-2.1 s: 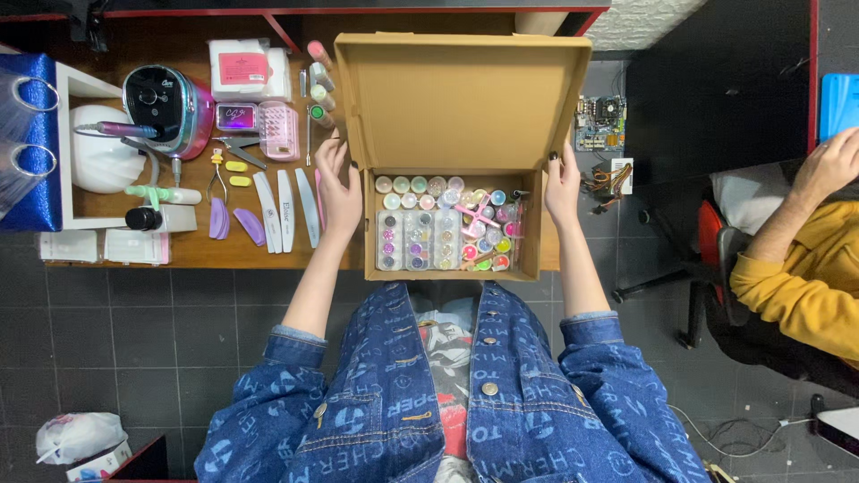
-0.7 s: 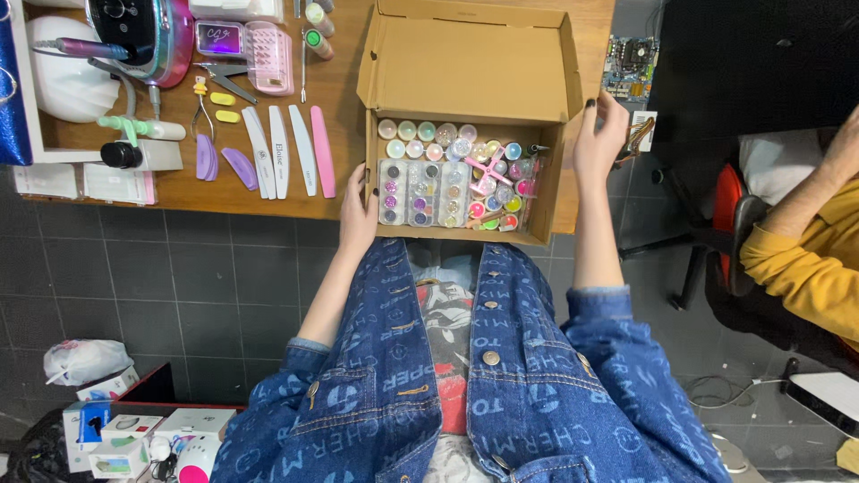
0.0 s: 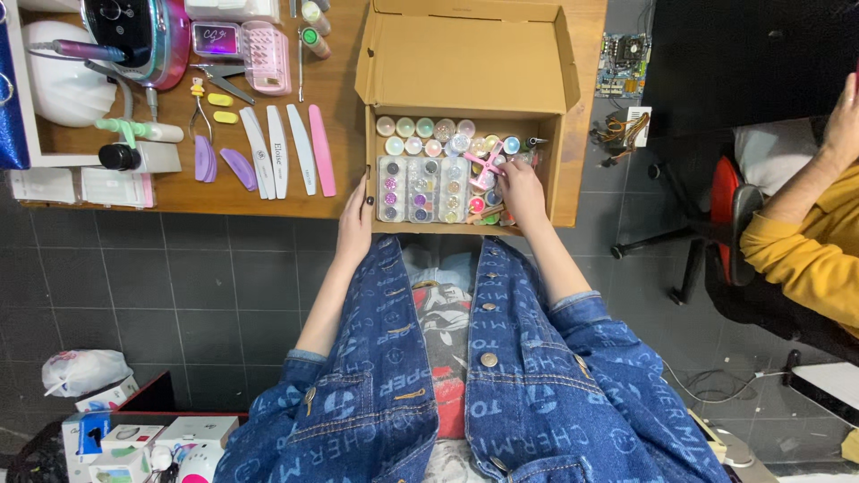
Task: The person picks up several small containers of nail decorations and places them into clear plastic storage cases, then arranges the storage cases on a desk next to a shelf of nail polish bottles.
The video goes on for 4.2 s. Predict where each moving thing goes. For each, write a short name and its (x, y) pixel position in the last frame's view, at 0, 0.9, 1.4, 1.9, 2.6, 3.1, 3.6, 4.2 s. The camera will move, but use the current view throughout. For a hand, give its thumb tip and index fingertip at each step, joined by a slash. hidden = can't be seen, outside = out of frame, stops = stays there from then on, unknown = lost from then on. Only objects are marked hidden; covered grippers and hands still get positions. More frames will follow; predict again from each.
pink cross-shaped tool: (485, 164) (498, 178) (576, 223) (573, 209) (563, 188) stops
left hand: (370, 200)/(366, 176) (365, 209)/(360, 184) (362, 204)/(360, 176) (362, 203)/(360, 177) (368, 205)/(363, 178) (363, 206)/(359, 181) (462, 184)/(472, 164) (523, 150)/(529, 141)
right hand: (500, 178)/(498, 169) (509, 196)/(507, 189) (577, 242)/(581, 235) (579, 225)/(580, 218) (571, 200)/(571, 196) (563, 203)/(565, 197) (577, 210)/(576, 199) (588, 235)/(586, 225)

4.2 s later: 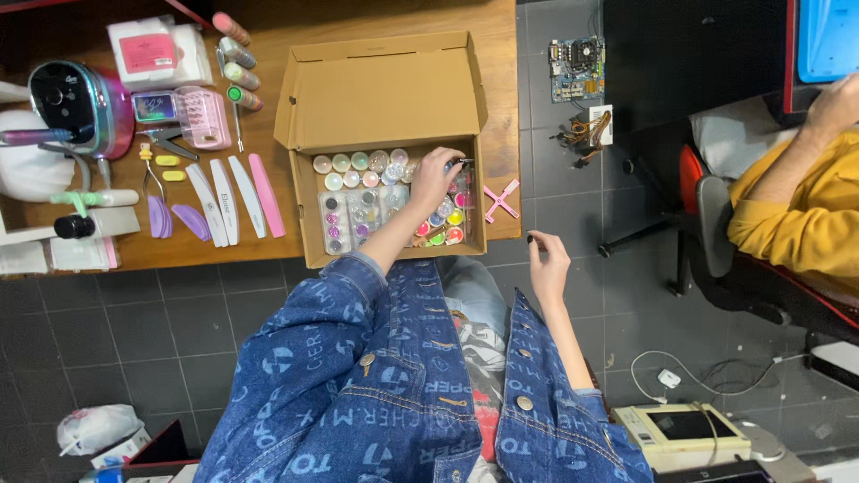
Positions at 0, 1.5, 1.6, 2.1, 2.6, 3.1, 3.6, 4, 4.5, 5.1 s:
small dark metal stand: (462, 161) (503, 210) (506, 214) (517, 225) (519, 225) (524, 217) (518, 190) (502, 163) (498, 167) (491, 167)
slim clear case with pink contents: (464, 192) (463, 189) (463, 189) (462, 189) (461, 188) (460, 200) (428, 214) (402, 223) (405, 224) (442, 215)
left hand: (461, 166)/(465, 157) (457, 200)/(458, 183) (462, 199)/(459, 184) (468, 198)/(460, 191) (469, 201)/(464, 191) (459, 199)/(453, 187) (421, 208)/(413, 200) (399, 219)/(392, 212) (400, 221)/(388, 215) (437, 213)/(425, 204)
right hand: (533, 241)/(529, 232) (493, 218)/(497, 200) (499, 221)/(502, 205) (509, 231)/(514, 214) (511, 231)/(516, 214) (515, 225)/(519, 208) (506, 192)/(509, 178) (496, 168)/(495, 151) (493, 173)/(494, 154) (497, 207)/(498, 190)

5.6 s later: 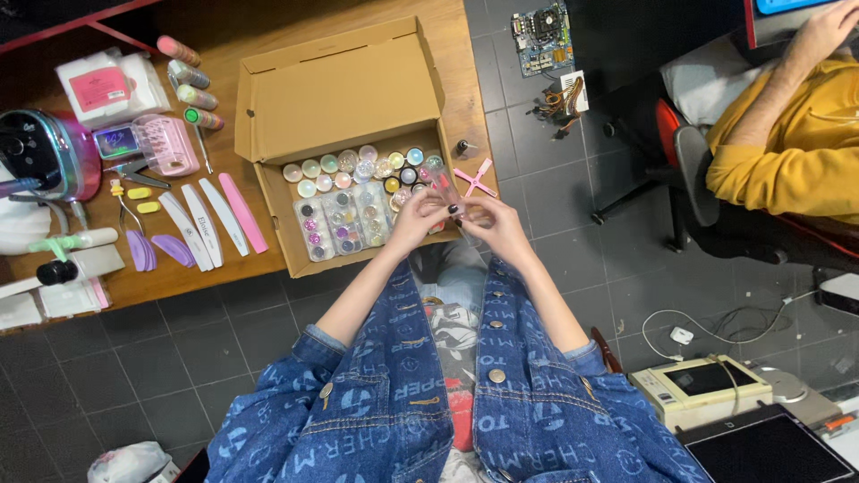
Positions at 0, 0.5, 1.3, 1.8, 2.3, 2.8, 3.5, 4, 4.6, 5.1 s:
slim clear case with pink contents: (450, 197) (493, 174) (477, 150) (475, 149) (474, 151) (459, 149) (460, 157) stops
left hand: (454, 211)/(447, 192) (412, 212)/(410, 190) (371, 212)/(368, 200) (368, 210)/(364, 201) (370, 213)/(365, 203) (343, 232)/(344, 221) (314, 236)/(288, 217) stops
right hand: (460, 226)/(461, 201) (491, 186)/(501, 175) (476, 167)/(486, 157) (470, 169)/(486, 148) (471, 171)/(483, 156) (447, 181)/(446, 166) (379, 206)/(371, 196) (383, 201)/(382, 190) (385, 198)/(381, 189) (377, 203)/(373, 191)

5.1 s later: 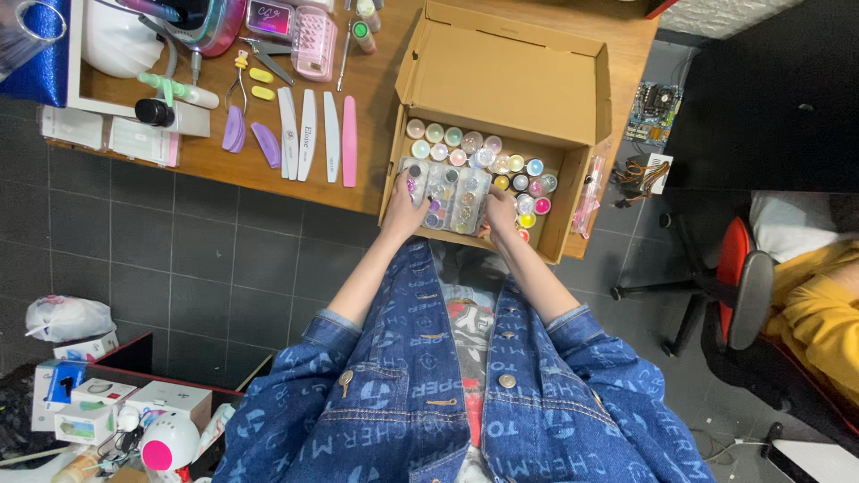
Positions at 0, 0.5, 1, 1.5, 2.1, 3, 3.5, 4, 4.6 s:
clear plastic storage case of glitter pots: (444, 196) (441, 196) (441, 198) (442, 197) (453, 191) (486, 210) stops
left hand: (427, 201)/(407, 171) (422, 201)/(404, 170) (420, 201)/(401, 170) (418, 201)/(402, 171) (407, 194)/(398, 167) (435, 182)/(454, 185) (441, 181)/(461, 185) (437, 180)/(455, 180) (432, 175)/(450, 174)
right hand: (482, 198)/(480, 183) (482, 197)/(480, 184) (476, 188)/(480, 179) (476, 182)/(478, 178) (502, 177)/(503, 170) (546, 197)/(544, 184) (511, 228)/(511, 196) (528, 229)/(530, 193) (540, 253)/(535, 216)

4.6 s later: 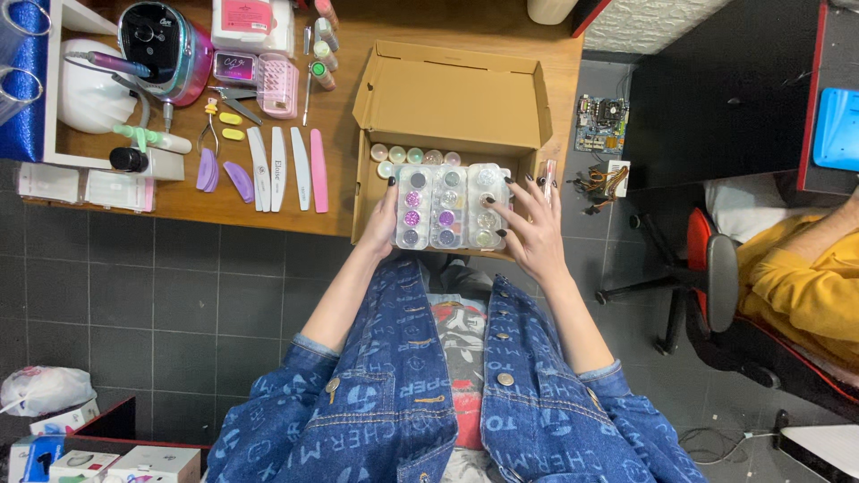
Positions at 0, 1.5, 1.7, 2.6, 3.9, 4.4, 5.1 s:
clear plastic storage case of glitter pots: (451, 208) (452, 208) (457, 215) (458, 221) (449, 213) (439, 220) (395, 222)
left hand: (395, 182)/(413, 182) (396, 181)/(415, 182) (408, 187)/(424, 185) (406, 190)/(422, 190) (397, 188)/(408, 191) (386, 200)/(399, 201) (333, 219)/(352, 213)
right hand: (499, 236)/(491, 205) (485, 223)/(480, 191) (464, 204)/(457, 174) (435, 213)/(427, 193) (497, 214)/(507, 186) (492, 211)/(492, 185) (463, 200)/(453, 181)

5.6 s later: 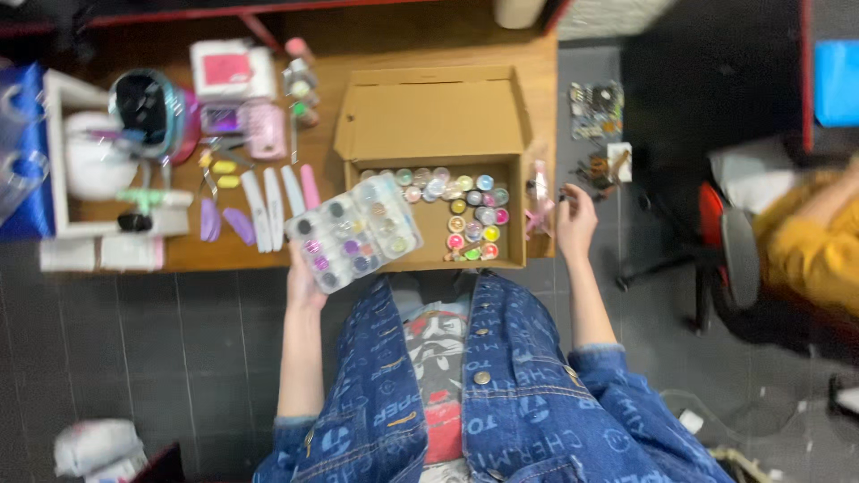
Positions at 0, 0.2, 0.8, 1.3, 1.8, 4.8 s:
slim clear case with pink contents: (538, 192) (538, 192) (529, 195) (547, 185) (548, 125) outside
clear plastic storage case of glitter pots: (354, 232) (358, 231) (362, 227) (353, 233) (341, 245) hidden
left hand: (292, 237)/(316, 229) (296, 223)/(324, 215) (302, 224)/(328, 217) (291, 240)/(317, 229) (276, 257)/(305, 242) unknown
right hand: (566, 204)/(566, 185) (556, 217)/(564, 203) (528, 216)/(542, 206) (544, 205)/(551, 196) (555, 146)/(565, 128) (560, 106)/(560, 99)

